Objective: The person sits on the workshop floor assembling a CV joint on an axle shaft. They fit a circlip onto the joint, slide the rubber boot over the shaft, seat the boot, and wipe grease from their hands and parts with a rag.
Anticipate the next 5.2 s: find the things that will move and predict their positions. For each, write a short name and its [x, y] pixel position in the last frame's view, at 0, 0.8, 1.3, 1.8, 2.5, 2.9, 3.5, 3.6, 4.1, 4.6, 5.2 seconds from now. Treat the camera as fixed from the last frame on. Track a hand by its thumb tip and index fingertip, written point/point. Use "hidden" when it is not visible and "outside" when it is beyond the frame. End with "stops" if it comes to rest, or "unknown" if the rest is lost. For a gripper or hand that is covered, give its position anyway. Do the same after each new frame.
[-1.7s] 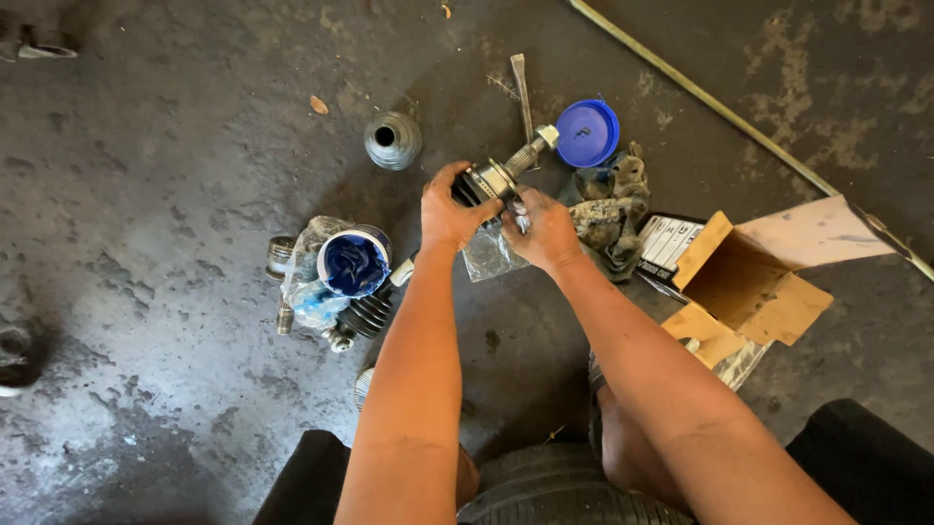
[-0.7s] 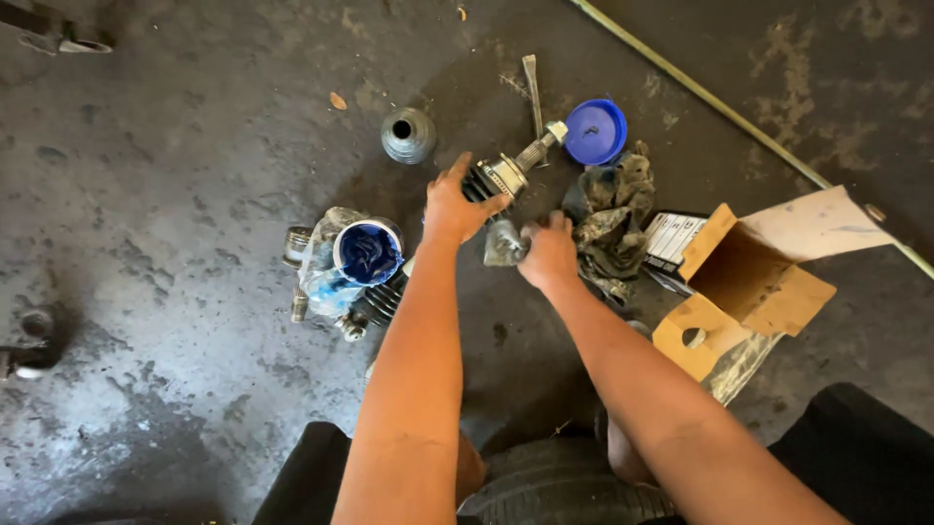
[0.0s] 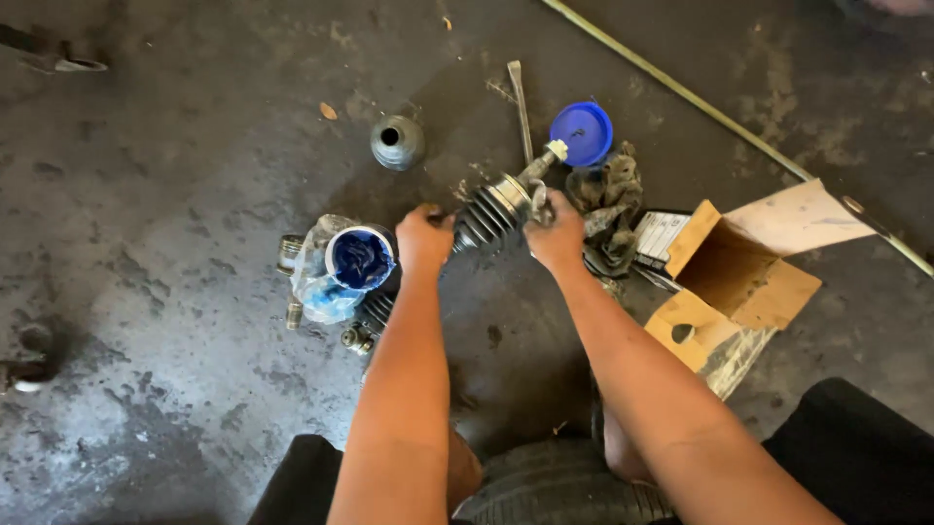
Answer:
CV axle shaft with black rubber boots: [461, 242] [461, 242] [461, 242] [461, 242] [461, 242] [461, 242] [461, 242] [461, 242] [461, 242] [427, 238] [433, 220]
small metal boot clamp: [442, 217] [491, 104] [550, 151] [688, 326] [623, 316] [554, 258] [476, 208] [452, 205] [403, 219] [404, 226] [418, 200]
small clear plastic bag: [541, 209] [535, 247] stops
left hand: [450, 223]/[441, 215] [480, 100]/[480, 97] [526, 184]/[528, 136] [666, 358]/[681, 336] [549, 319]/[569, 317] [481, 214]/[512, 219] [484, 230]/[469, 217] [459, 224]/[449, 215] [407, 228]/[401, 228] [410, 229]/[406, 226] [424, 204]/[421, 201]
right hand: [533, 224]/[536, 198] [524, 116]/[512, 113] [575, 152]/[594, 120] [754, 271]/[758, 257] [715, 322]/[692, 261] [592, 335]/[592, 248] [504, 206]/[499, 175] [481, 211]/[484, 191] [447, 261]/[442, 254] [439, 232]/[438, 233] [463, 216]/[459, 209]

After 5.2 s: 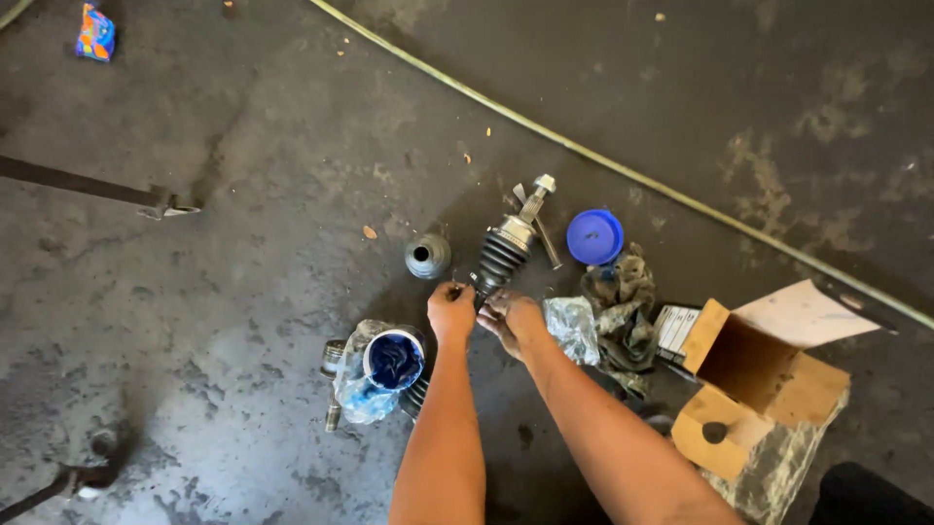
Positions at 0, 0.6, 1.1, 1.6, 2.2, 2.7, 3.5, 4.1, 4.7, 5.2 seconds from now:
small metal boot clamp: [463, 287] [481, 286] [479, 287] [477, 288] [486, 299] stops
left hand: [468, 290]/[465, 288] [483, 297]/[482, 300] [474, 299]/[473, 311] [468, 295]/[472, 301] [479, 291]/[476, 281] [481, 298]/[476, 282] [484, 299]/[472, 283] [487, 305]/[472, 285] stops
right hand: [502, 298]/[497, 292] [501, 301]/[505, 287] [502, 295]/[501, 288] [505, 296]/[511, 292] [502, 301]/[502, 302] [500, 304]/[501, 301] [498, 303]/[501, 301] [498, 296]/[499, 295] [472, 291]/[490, 295] [478, 289]/[491, 293]

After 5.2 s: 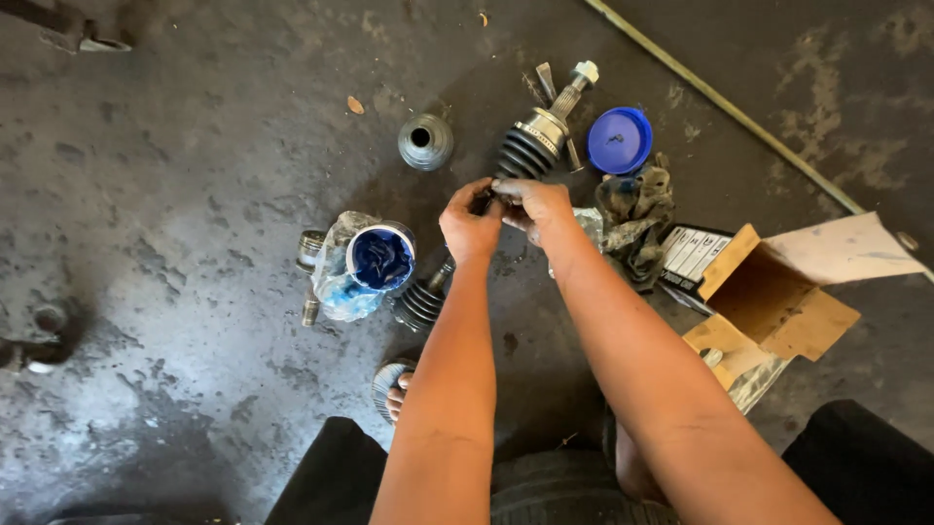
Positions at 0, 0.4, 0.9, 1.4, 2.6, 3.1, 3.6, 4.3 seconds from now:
right hand: [494, 183]/[507, 191] [489, 178]/[498, 186] [486, 185]/[500, 189] [497, 200]/[503, 201] [509, 209]/[520, 198] [511, 208]/[520, 196] [512, 205]/[522, 192] [516, 216]/[525, 200]

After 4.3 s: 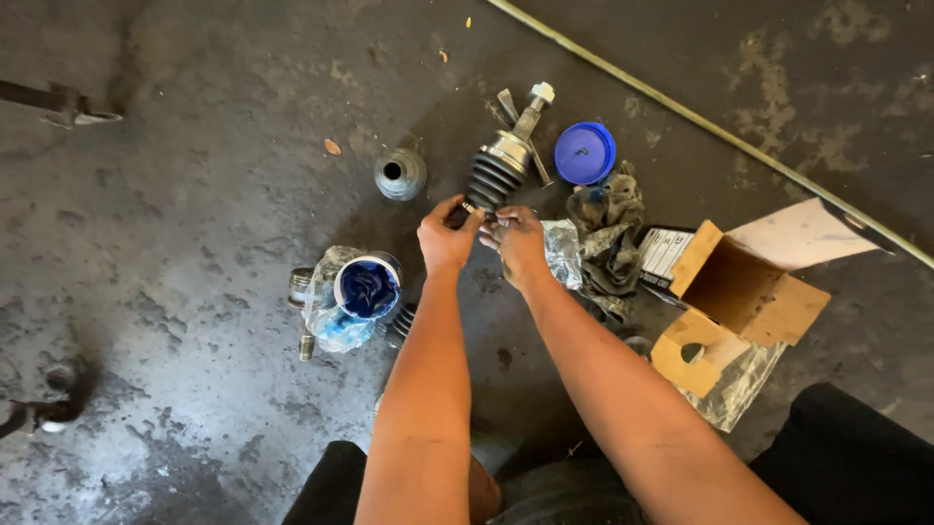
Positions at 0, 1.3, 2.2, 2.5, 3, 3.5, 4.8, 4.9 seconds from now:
CV axle shaft with black rubber boots: [468, 230] outside stops
small metal boot clamp: [476, 213] [540, 333] hidden hidden hidden hidden hidden hidden
greasy rag: [609, 238] [609, 238] [662, 138] [624, 151] [503, 104] [568, 95] [439, 3] [463, 31]
left hand: [481, 214]/[461, 198] [459, 357]/[431, 288] [685, 231]/[658, 193] [638, 240]/[663, 190] [362, 228]/[374, 212] [653, 215]/[580, 133] [307, 242]/[529, 116] [314, 345]/[537, 89]
right hand: [494, 227]/[501, 212] [598, 167]/[611, 113] outside outside [640, 222]/[642, 216] [811, 265]/[632, 166] unknown

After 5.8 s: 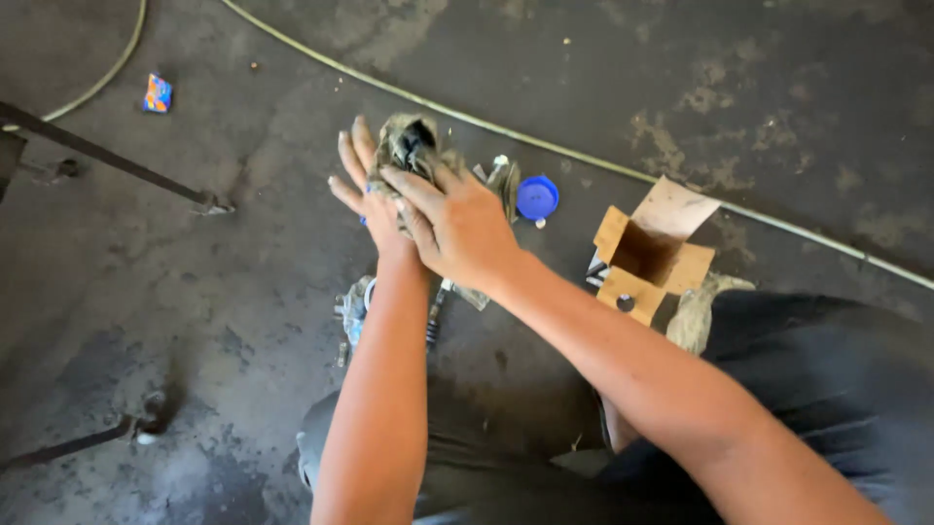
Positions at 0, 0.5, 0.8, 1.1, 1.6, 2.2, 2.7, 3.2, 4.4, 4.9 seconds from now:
greasy rag: [423, 172] [454, 202] [481, 194] [478, 223] [500, 209] [494, 186] [442, 200] [460, 221] [522, 155] [540, 273]
left hand: [415, 166]/[393, 132] [484, 227]/[484, 224] [485, 232]/[484, 226] [481, 241]/[480, 231] [488, 246]/[483, 229] [491, 189]/[470, 135] [428, 138]/[424, 145] [449, 159]/[443, 161] [452, 177]/[465, 149] [422, 233]/[401, 203]
right hand: [400, 205]/[386, 181] [424, 203]/[428, 206] [448, 178]/[456, 182] [442, 227]/[439, 235] [438, 229]/[434, 232] [497, 122]/[480, 117] [480, 160]/[487, 106] [488, 148]/[477, 155] [518, 183]/[529, 145] [595, 161]/[602, 163]

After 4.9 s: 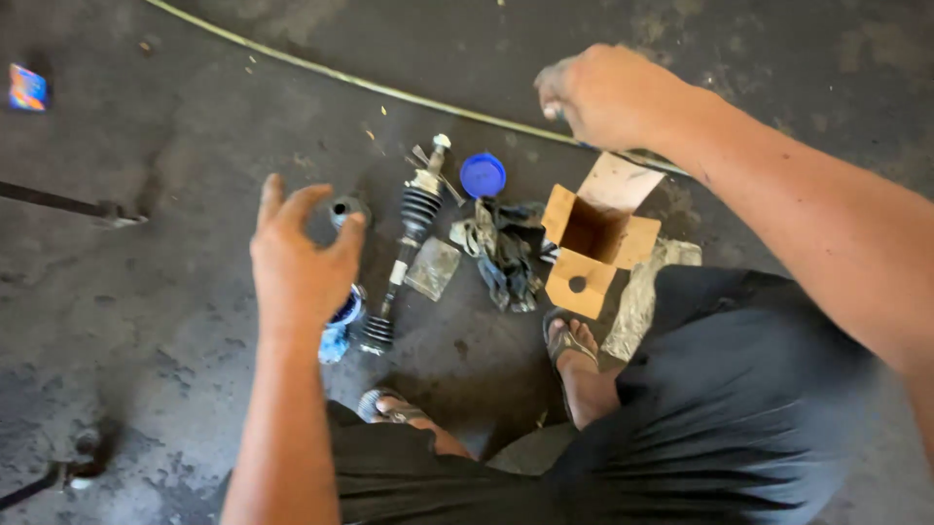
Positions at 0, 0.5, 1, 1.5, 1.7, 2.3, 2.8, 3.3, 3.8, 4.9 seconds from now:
greasy rag: [499, 251] [508, 237] [465, 242] [530, 323] stops
round blue plastic lid: [483, 175] [483, 175] [483, 175] [483, 175] [483, 175] [494, 199] [487, 256] stops
left hand: [354, 224]/[324, 189] [507, 243]/[513, 222] [456, 257]/[452, 237] [537, 301]/[520, 293] [524, 255]/[509, 241] [511, 236]/[509, 235] [335, 254]/[300, 250] [318, 246]/[321, 239] [434, 229]/[407, 230] [386, 265]/[371, 229]
right hand: [554, 117]/[563, 119] [535, 228]/[528, 205] [554, 217]/[541, 196] [558, 225]/[546, 204] [560, 225]/[546, 204] [572, 230]/[543, 208] [542, 242]/[523, 217] [539, 235]/[523, 212] [542, 234]/[524, 216] [534, 193]/[525, 166]

